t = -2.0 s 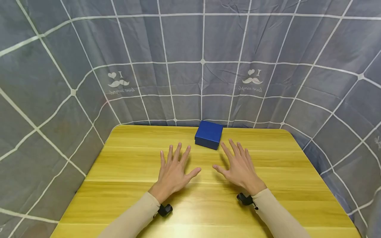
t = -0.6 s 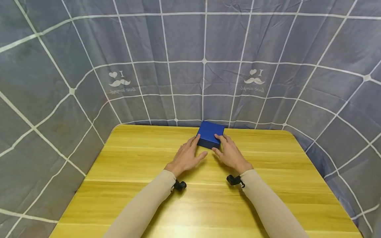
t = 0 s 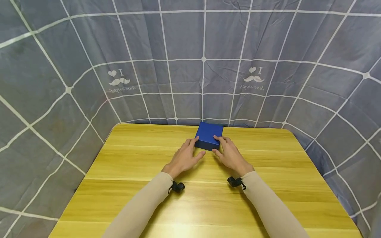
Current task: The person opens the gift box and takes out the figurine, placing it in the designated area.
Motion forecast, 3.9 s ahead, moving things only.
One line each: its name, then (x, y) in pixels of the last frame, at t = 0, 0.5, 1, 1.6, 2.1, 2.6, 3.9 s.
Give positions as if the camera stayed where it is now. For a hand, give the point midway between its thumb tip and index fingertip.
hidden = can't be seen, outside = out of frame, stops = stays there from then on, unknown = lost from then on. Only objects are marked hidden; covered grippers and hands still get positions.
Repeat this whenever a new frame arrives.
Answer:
blue gift box lid: (210, 134) (208, 137) (207, 142) (206, 146) (205, 149) (204, 155) (206, 164)
blue gift box base: (208, 143) (207, 147) (207, 151) (206, 155) (205, 159) (204, 164) (206, 174)
left hand: (200, 144) (198, 149) (197, 154) (197, 157) (198, 155) (196, 159) (198, 170)
right hand: (211, 143) (211, 146) (210, 150) (210, 155) (209, 159) (209, 164) (211, 175)

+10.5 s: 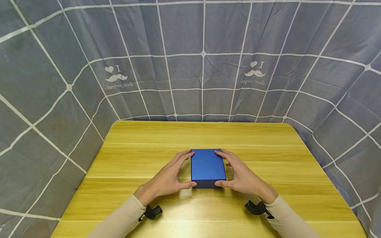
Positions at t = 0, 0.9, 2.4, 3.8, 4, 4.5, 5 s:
blue gift box lid: (208, 165) (200, 160) (175, 148) (170, 149) (170, 148) (168, 150) (167, 151)
left hand: (193, 168) (187, 160) (162, 147) (157, 154) (157, 154) (154, 158) (159, 159)
right hand: (213, 167) (207, 159) (187, 150) (182, 158) (180, 159) stops

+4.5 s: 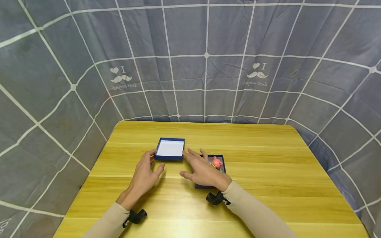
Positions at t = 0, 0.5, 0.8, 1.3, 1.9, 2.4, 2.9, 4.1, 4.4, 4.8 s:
red and white figurine: hidden hidden hidden (202, 166) (202, 166) (202, 165) (202, 165) (205, 162) (208, 161) (208, 158)
left hand: (157, 157) (161, 158) (173, 160) (194, 167) (202, 168) stops
right hand: (179, 163) (181, 161) (187, 159) (198, 159) (203, 164) (199, 166) (199, 166) (202, 164) (204, 163) (203, 160)

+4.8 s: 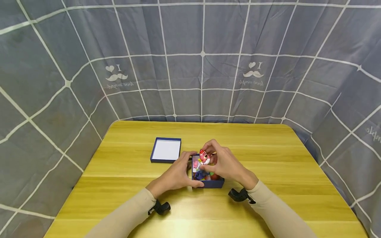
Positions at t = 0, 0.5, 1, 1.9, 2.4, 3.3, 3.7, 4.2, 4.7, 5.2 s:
red and white figurine: (204, 157) (210, 153) (214, 149) (228, 140) (231, 141) stops
right hand: (199, 159) (200, 156) (205, 151) (223, 139) (227, 143) (226, 145) (227, 143) (222, 143) (214, 154) (211, 161)

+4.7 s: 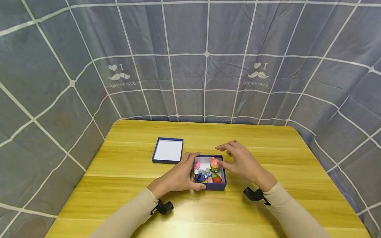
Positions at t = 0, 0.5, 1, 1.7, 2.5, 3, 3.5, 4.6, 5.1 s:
pink and green figurine: (215, 165) (215, 165) (216, 163) (215, 165) (218, 159) (224, 153) (234, 151) (246, 150) (247, 150)
right hand: (216, 157) (213, 163) (213, 164) (211, 166) (216, 158) (221, 152) (233, 150) (245, 150) (246, 149)

